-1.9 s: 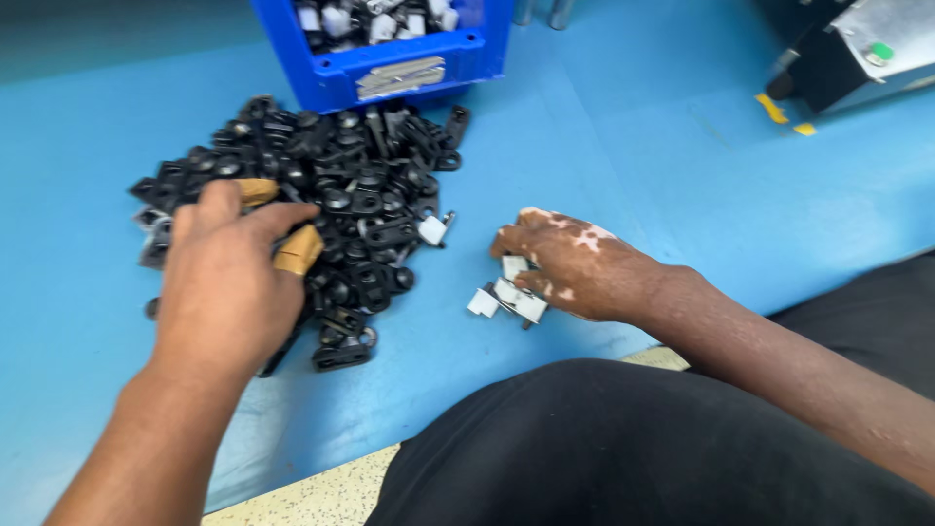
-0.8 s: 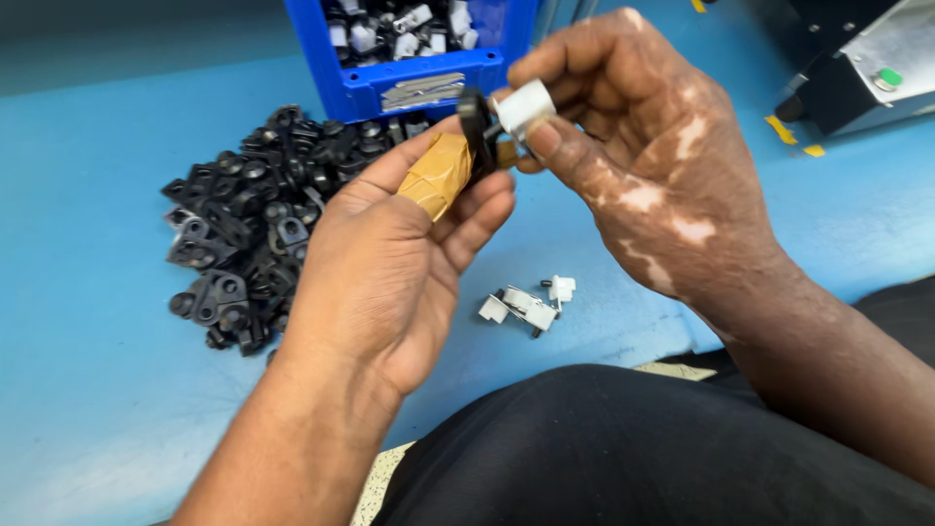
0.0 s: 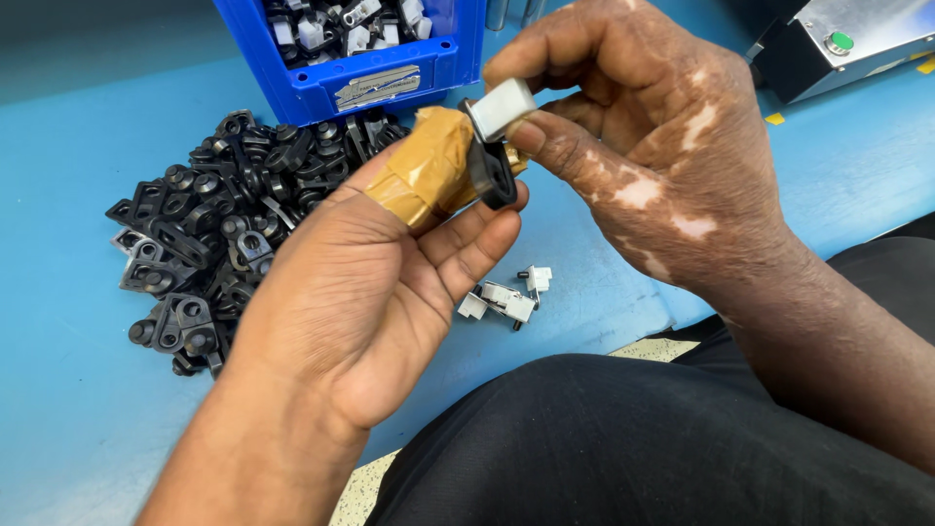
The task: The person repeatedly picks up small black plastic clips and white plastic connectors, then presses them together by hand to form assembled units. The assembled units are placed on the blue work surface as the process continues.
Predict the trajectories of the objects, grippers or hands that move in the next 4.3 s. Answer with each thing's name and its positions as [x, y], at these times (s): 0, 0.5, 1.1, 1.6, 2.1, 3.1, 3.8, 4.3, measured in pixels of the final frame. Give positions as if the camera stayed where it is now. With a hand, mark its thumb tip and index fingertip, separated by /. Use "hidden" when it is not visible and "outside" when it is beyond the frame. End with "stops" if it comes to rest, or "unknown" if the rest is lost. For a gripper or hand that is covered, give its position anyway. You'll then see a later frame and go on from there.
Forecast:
white connector with metal tab: [501, 110] [491, 78] [492, 52] [510, 48] [527, 81] [511, 129] [408, 201] [412, 165]
black plastic clip: [491, 165] [486, 138] [465, 143] [459, 112] [478, 94] [520, 55] [435, 119] [385, 156]
left hand: [427, 144]/[468, 140] [433, 137]/[437, 93] [457, 70]/[444, 11] [419, 104]/[413, 67] [456, 78]/[425, 29] [481, 97]/[469, 23] [388, 150]/[352, 99] [146, 242]/[157, 210]
right hand: [516, 130]/[512, 70] [503, 85]/[485, 46] [493, 113]/[518, 20] [494, 104]/[521, 38] [481, 123]/[485, 77] [481, 171]/[539, 84] [384, 251]/[427, 149] [414, 203]/[437, 150]

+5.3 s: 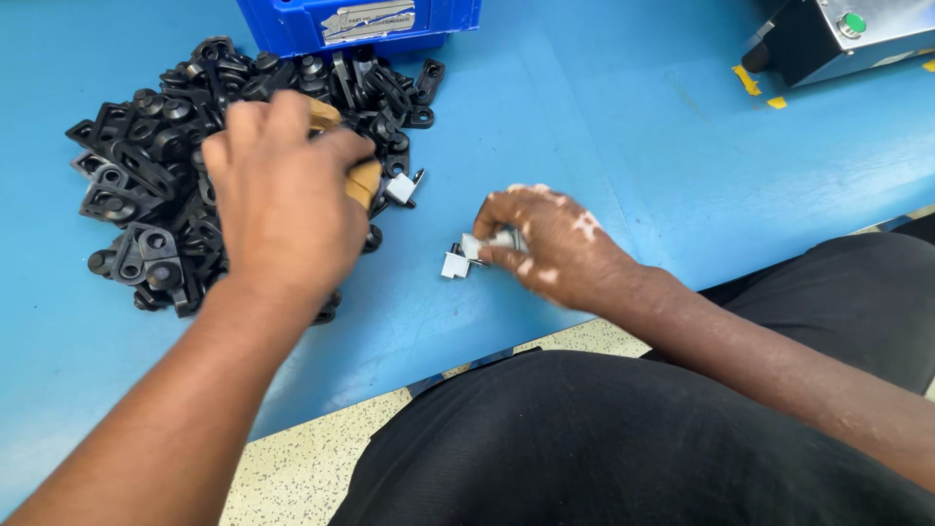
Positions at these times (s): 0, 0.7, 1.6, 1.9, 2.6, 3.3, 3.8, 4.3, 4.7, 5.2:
white connector with metal tab: [476, 245] [549, 89] [639, 10] [642, 40] [666, 15] [708, 15] hidden [596, 50] hidden hidden
black plastic clip: hidden [452, 138] [577, 74] [544, 40] [582, 62] hidden hidden [528, 41] hidden hidden
left hand: [351, 178]/[367, 143] [416, 122]/[446, 101] [525, 86]/[535, 16] [476, 68]/[539, 50] [520, 81]/[531, 23] [530, 78]/[555, 21] [496, 59]/[501, 41] outside [484, 102]/[483, 11] [366, 176]/[356, 138]
right hand: [491, 265]/[495, 251] [543, 125]/[544, 74] [605, 41]/[631, 31] [629, 29]/[656, 19] [627, 30]/[655, 13] [654, 9]/outside [630, 7]/outside [517, 111]/[570, 16] [535, 78]/outside [506, 117]/[508, 105]

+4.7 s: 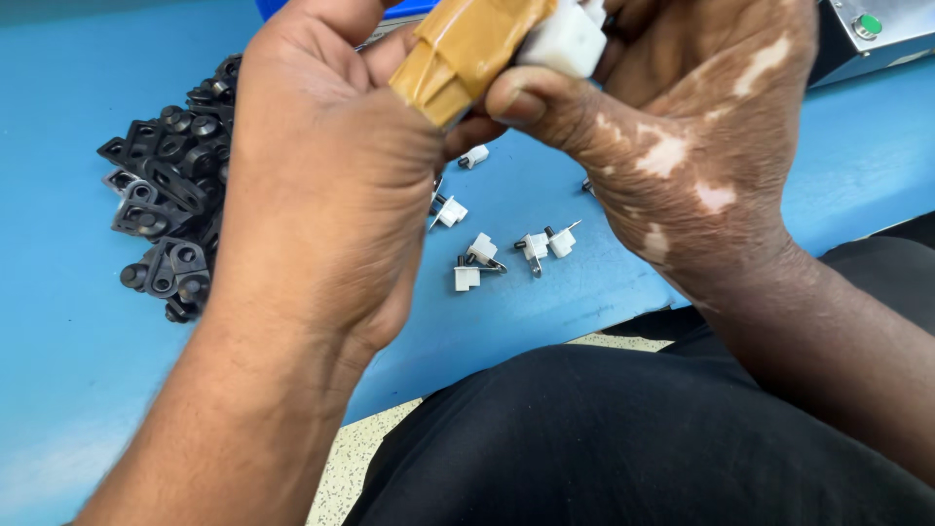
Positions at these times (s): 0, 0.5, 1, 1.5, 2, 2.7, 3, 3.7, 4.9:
white connector with metal tab: [450, 213] [450, 213] [482, 141] [546, 82] hidden hidden hidden hidden hidden
black plastic clip: hidden hidden hidden [461, 101] [543, 98] [524, 90] [530, 46] [502, 29] hidden
left hand: [468, 108]/[463, 20] [362, 186]/[352, 148] [345, 129]/[334, 76] [423, 111]/[461, 99] [506, 72]/[490, 30] [494, 51]/[486, 5] [495, 5]/outside [461, 7]/[478, 6] [359, 199]/[362, 164]
right hand: [507, 82]/outside [498, 123]/[500, 111] [481, 166]/[470, 122] [519, 111]/[522, 59] [568, 39]/[575, 16] [574, 56]/[605, 6] [570, 26]/[588, 20] [547, 51]/[581, 26] [421, 219]/[400, 173]

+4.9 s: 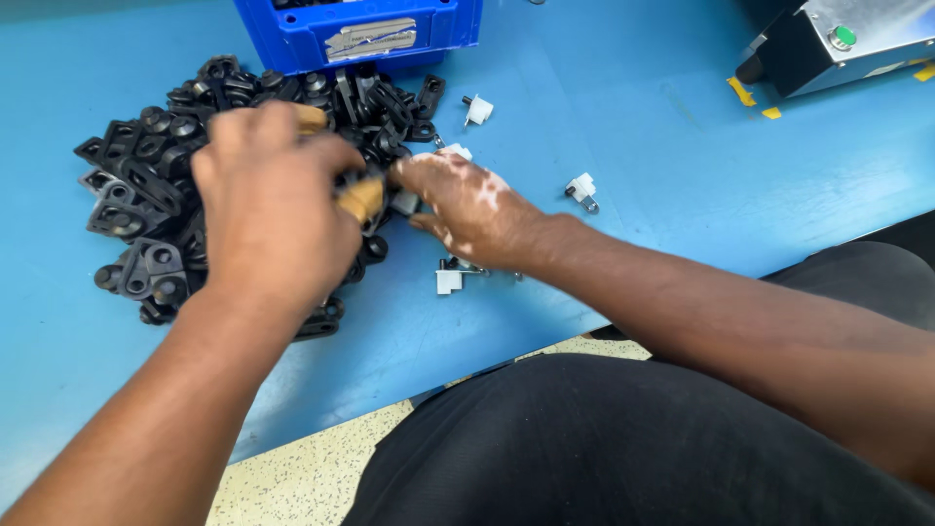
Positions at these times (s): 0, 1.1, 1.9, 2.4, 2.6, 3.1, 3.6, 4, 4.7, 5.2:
white connector with metal tab: [405, 202] [489, 88] [545, 22] hidden hidden hidden [542, 44] [520, 54] hidden hidden
black plastic clip: hidden [439, 95] [509, 66] [512, 66] [514, 25] [510, 33] [507, 41] [478, 60] hidden hidden
white connector with metal tab: [449, 281] [449, 281] [449, 281] [449, 281] [449, 281] [449, 281] [449, 281] [449, 281] [449, 281] [488, 115]
left hand: [349, 196]/[352, 161] [417, 107]/[442, 90] outside [477, 57]/outside [454, 71]/[458, 25] [488, 55]/[472, 70] [474, 51]/outside [440, 103]/[439, 23] [370, 284]/[359, 245] [388, 156]/[413, 120]
right hand: [412, 217]/[391, 171] [511, 105]/[519, 71] [559, 59]/outside [566, 62]/[580, 18] [572, 70]/[583, 32] [589, 57]/[586, 44] [515, 119]/[562, 56] [476, 131]/[495, 40] [434, 279]/[409, 241] [465, 141]/[462, 96]

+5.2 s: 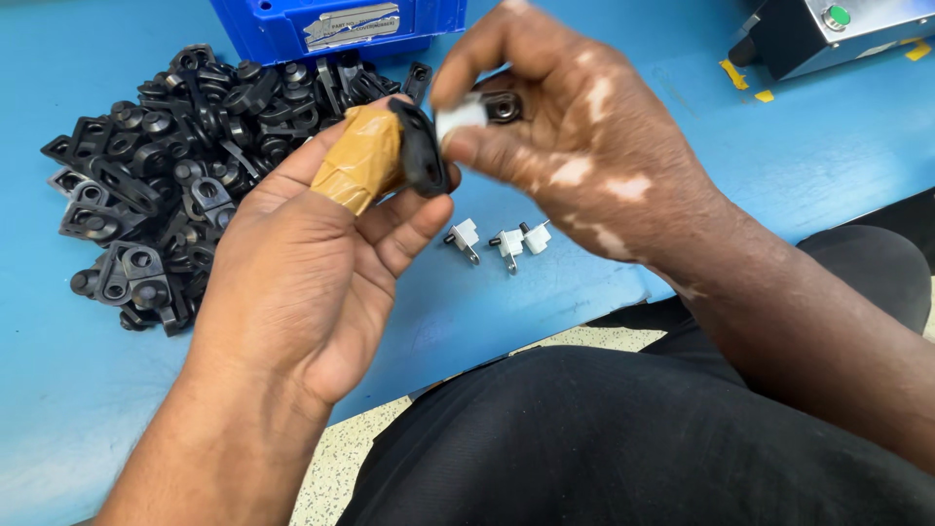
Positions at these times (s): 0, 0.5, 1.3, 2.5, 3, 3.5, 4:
white connector with metal tab: [463, 120] [504, 79] [482, 36] [512, 30] [519, 43] [525, 55] [531, 66]
black plastic clip: [419, 148] [448, 153] [477, 113] [490, 92] [515, 46] [498, 58] [483, 69]
left hand: [365, 161]/[390, 122] [394, 143]/[427, 114] [421, 79]/[430, 30] [449, 68]/[439, 15] [436, 69]/[451, 3] [433, 44]/[422, 1] [463, 63]/outside
right hand: [443, 145]/[439, 97] [482, 118]/[489, 64] [500, 72]/[505, 43] [508, 47]/[529, 34] [531, 46]/[544, 18] [530, 70]/[536, 30] [508, 101]/[533, 27]

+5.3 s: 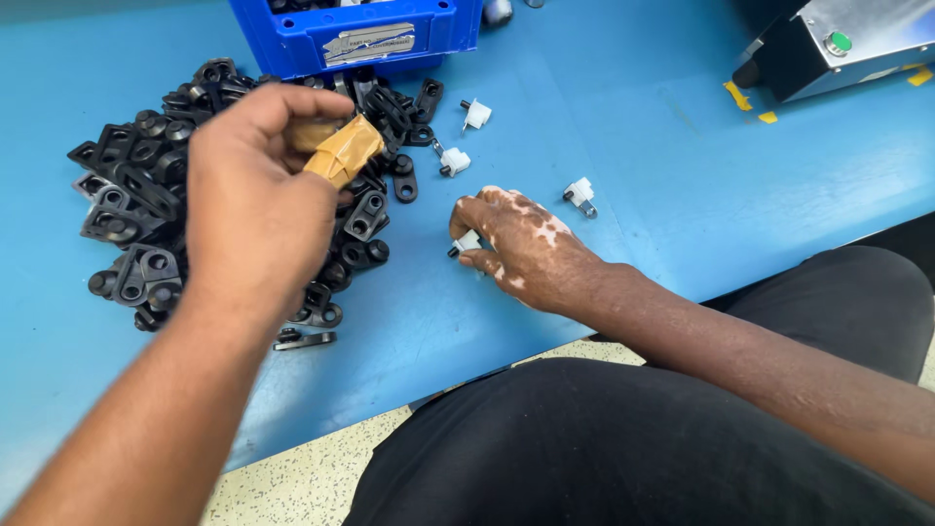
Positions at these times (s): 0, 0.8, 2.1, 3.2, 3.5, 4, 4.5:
white connector with metal tab: [467, 243] [498, 110] [607, 77] [576, 94] [569, 98] [533, 128] [495, 121]
black plastic clip: hidden [439, 100] [550, 157] [527, 87] [521, 68] [556, 57] hidden
left hand: [341, 171]/[357, 123] [426, 107]/[463, 92] [544, 73]/outside [495, 65]/[513, 8] [481, 94]/[466, 20] [493, 121]/[492, 32] [352, 213]/[361, 179]
right hand: [469, 268]/[466, 247] [509, 120]/[501, 60] [565, 124]/[608, 50] [562, 101]/[588, 48] [534, 147]/[589, 65] [490, 183]/[580, 89] [562, 91]/[546, 83]

